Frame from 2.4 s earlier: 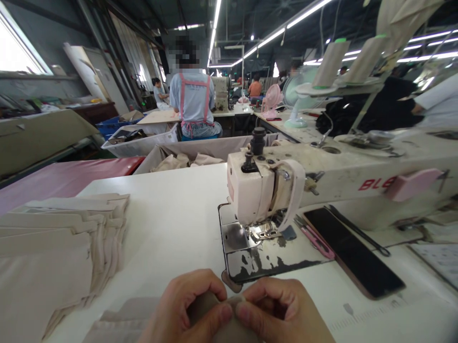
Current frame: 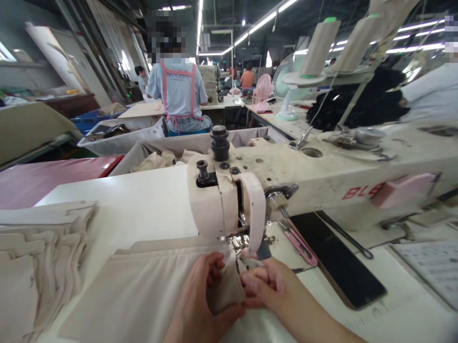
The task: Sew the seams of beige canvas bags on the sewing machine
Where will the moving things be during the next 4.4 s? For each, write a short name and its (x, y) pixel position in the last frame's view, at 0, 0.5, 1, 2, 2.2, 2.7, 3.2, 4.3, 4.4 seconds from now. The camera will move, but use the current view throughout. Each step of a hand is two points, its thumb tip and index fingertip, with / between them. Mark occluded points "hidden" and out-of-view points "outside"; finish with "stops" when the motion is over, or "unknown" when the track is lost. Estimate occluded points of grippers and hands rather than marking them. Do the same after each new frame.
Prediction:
beige canvas bag: (159, 297) (151, 301) (155, 306) (159, 307) (156, 309) (148, 293) (148, 263) (175, 286) (210, 321)
left hand: (235, 307)/(223, 268) (226, 296)/(223, 283) (233, 316)/(241, 301) (236, 321)/(245, 307) (235, 324)/(244, 306) (214, 268)/(228, 260) (212, 241)/(216, 248) (220, 267)/(235, 254) (230, 263)/(242, 261)
right hand: (241, 273)/(232, 268) (235, 292)/(231, 294) (230, 304)/(228, 315) (250, 332)/(237, 326) (247, 338)/(229, 329) (240, 306)/(232, 314) (237, 274)/(223, 267) (239, 279)/(232, 284) (237, 280)/(231, 284)

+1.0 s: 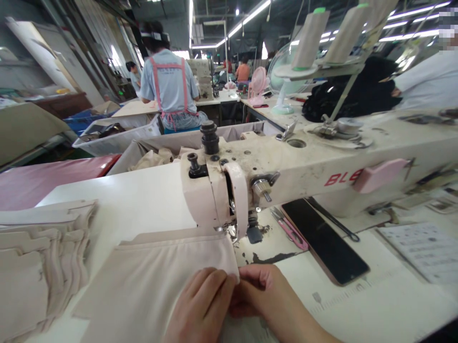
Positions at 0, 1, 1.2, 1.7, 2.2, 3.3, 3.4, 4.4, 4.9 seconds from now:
beige canvas bag: (157, 289) (161, 289) (158, 290) (151, 279) (150, 253) (176, 272) (209, 300) (201, 293) (200, 289)
left hand: (229, 294)/(237, 282) (232, 298)/(240, 287) (231, 300)/(239, 286) (212, 256)/(225, 248) (209, 231)/(214, 238) (218, 254)/(231, 242) (227, 250)/(238, 249) (220, 241)/(218, 248) (215, 231)/(214, 240)
right hand: (226, 284)/(225, 295) (243, 305)/(232, 301) (242, 312)/(226, 305) (236, 286)/(229, 294) (233, 259)/(220, 254) (235, 263)/(228, 269) (232, 264)/(228, 268) unknown

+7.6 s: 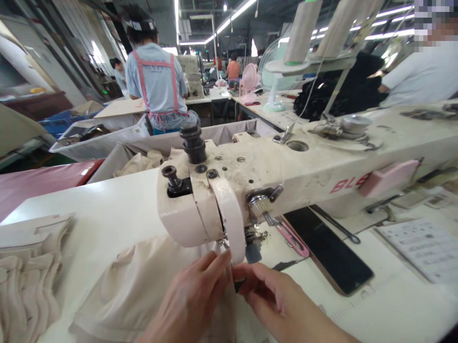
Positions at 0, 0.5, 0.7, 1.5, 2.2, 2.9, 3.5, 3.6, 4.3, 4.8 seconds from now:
beige canvas bag: (154, 286) (154, 287) (154, 286) (158, 286) (148, 290) (149, 284) (145, 295) (145, 299) (152, 295) (145, 273)
left hand: (222, 275)/(234, 264) (223, 259)/(228, 266) (227, 258)/(231, 268) (228, 258)/(233, 265) (217, 253)/(217, 261) (217, 243)/(217, 256) (218, 308)/(222, 279) (216, 298)/(222, 281) (224, 288)/(227, 283) (214, 266)/(228, 263)
right hand: (249, 308)/(227, 280) (231, 301)/(220, 295) (226, 266)/(223, 275) (232, 266)/(236, 280) (235, 295)/(220, 287) (234, 285)/(224, 284) (242, 296)/(230, 286) (247, 305)/(235, 303) (253, 308)/(228, 298) (250, 287)/(222, 270)

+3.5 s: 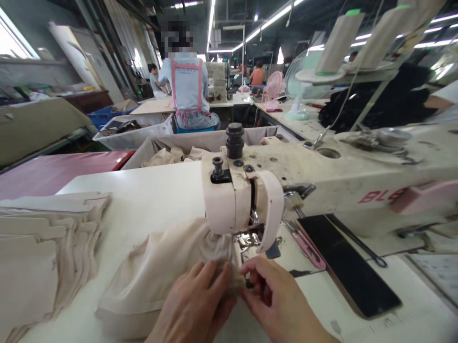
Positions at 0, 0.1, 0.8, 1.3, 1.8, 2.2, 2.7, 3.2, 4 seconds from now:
beige canvas bag: (166, 272) (166, 275) (172, 272) (168, 252) (169, 255) (170, 260) (170, 257) (168, 258) (168, 249)
left hand: (228, 299)/(234, 273) (228, 288)/(234, 274) (237, 280)/(239, 278) (228, 258)/(241, 258) (232, 254)/(239, 264) (233, 253)/(237, 263) (235, 253)/(237, 265) (234, 255)/(238, 265) (229, 249)/(231, 262)
right hand: (252, 293)/(241, 280) (257, 302)/(246, 297) (263, 305)/(240, 291) (261, 286)/(235, 264) (263, 287)/(242, 271) (264, 284)/(249, 282) (264, 281)/(243, 274) (268, 279)/(241, 258) (271, 272)/(247, 261)

